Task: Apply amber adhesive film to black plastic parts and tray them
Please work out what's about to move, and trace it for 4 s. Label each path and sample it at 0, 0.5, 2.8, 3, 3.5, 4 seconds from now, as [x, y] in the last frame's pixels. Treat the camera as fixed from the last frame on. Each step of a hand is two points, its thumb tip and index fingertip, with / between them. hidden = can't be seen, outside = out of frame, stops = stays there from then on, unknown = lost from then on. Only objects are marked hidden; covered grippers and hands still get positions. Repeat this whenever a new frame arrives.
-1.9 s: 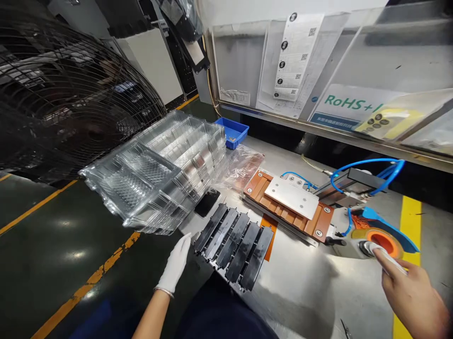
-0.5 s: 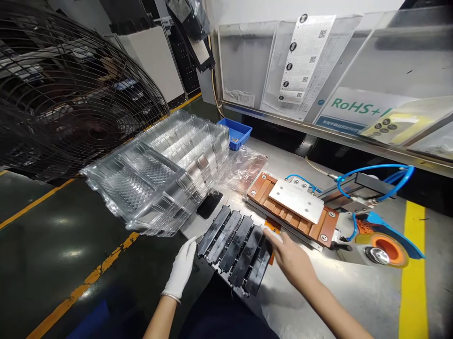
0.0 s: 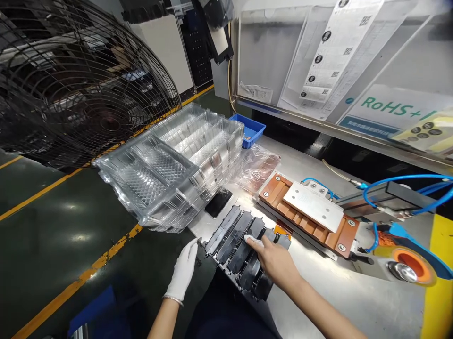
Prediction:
white wiping cloth: [253, 242] [277, 216] [438, 330] outside [415, 256] [415, 256]
left hand: [195, 245]/[199, 240] [195, 242]/[198, 237] [225, 219]/[229, 217] [224, 216]/[228, 218] [222, 217]/[224, 214] [247, 195]/[247, 189]
right hand: [262, 247]/[248, 238] [280, 223]/[272, 212] [438, 325]/[429, 319] outside unknown

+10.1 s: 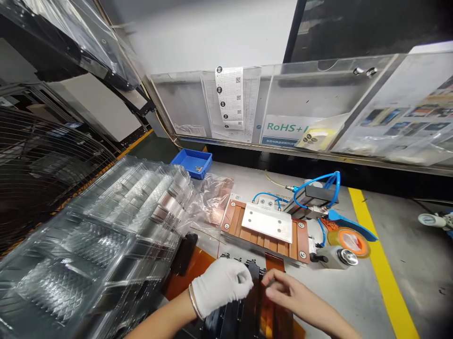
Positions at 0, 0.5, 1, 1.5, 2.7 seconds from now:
amber film strip: [268, 306] [267, 243] [269, 223] [268, 223] [262, 226]
left hand: [245, 281]/[247, 287] [241, 229]/[239, 233] [245, 214]/[242, 218] stops
right hand: [266, 285]/[267, 288] [295, 246]/[293, 258] [289, 223]/[294, 233] [288, 222]/[296, 233] unknown

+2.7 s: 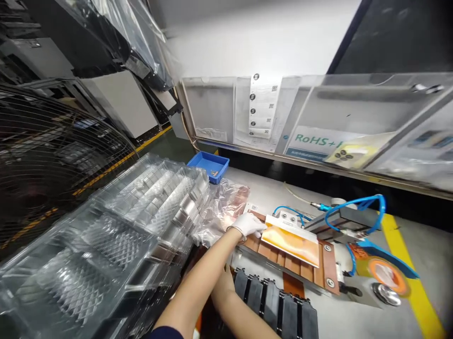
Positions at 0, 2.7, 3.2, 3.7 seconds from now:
amber film strip: [291, 244] [303, 240] stops
black plastic panel: [240, 284] [285, 279] [288, 251] [291, 240]
left hand: [269, 227]/[264, 232] [287, 292]/[286, 287] [290, 272]/[284, 259] [295, 267]/[297, 254]

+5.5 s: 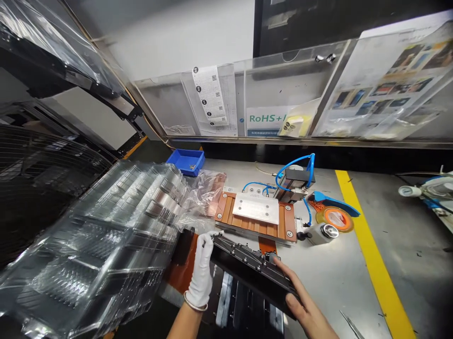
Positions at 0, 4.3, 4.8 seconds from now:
stack of amber film sheets: [183, 266] [183, 266] [190, 295]
black plastic panel: [251, 271] [58, 287] [58, 287]

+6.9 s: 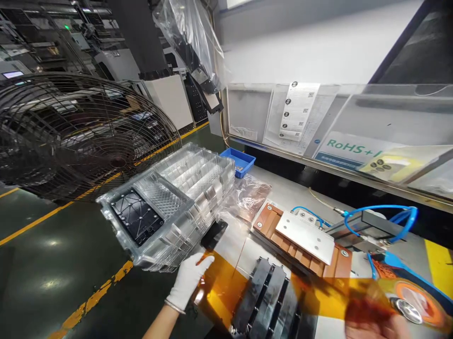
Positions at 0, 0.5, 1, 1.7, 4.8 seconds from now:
stack of amber film sheets: [219, 287] [230, 273] [224, 262] stops
amber film strip: hidden [322, 300] [301, 306] [313, 241] [312, 236]
black plastic panel: hidden [247, 287] [247, 287] [247, 287] [281, 257]
left hand: [211, 257]/[207, 268] [228, 245]/[228, 233] [282, 283]/[279, 289] [287, 224]/[281, 229] [295, 263]/[289, 258]

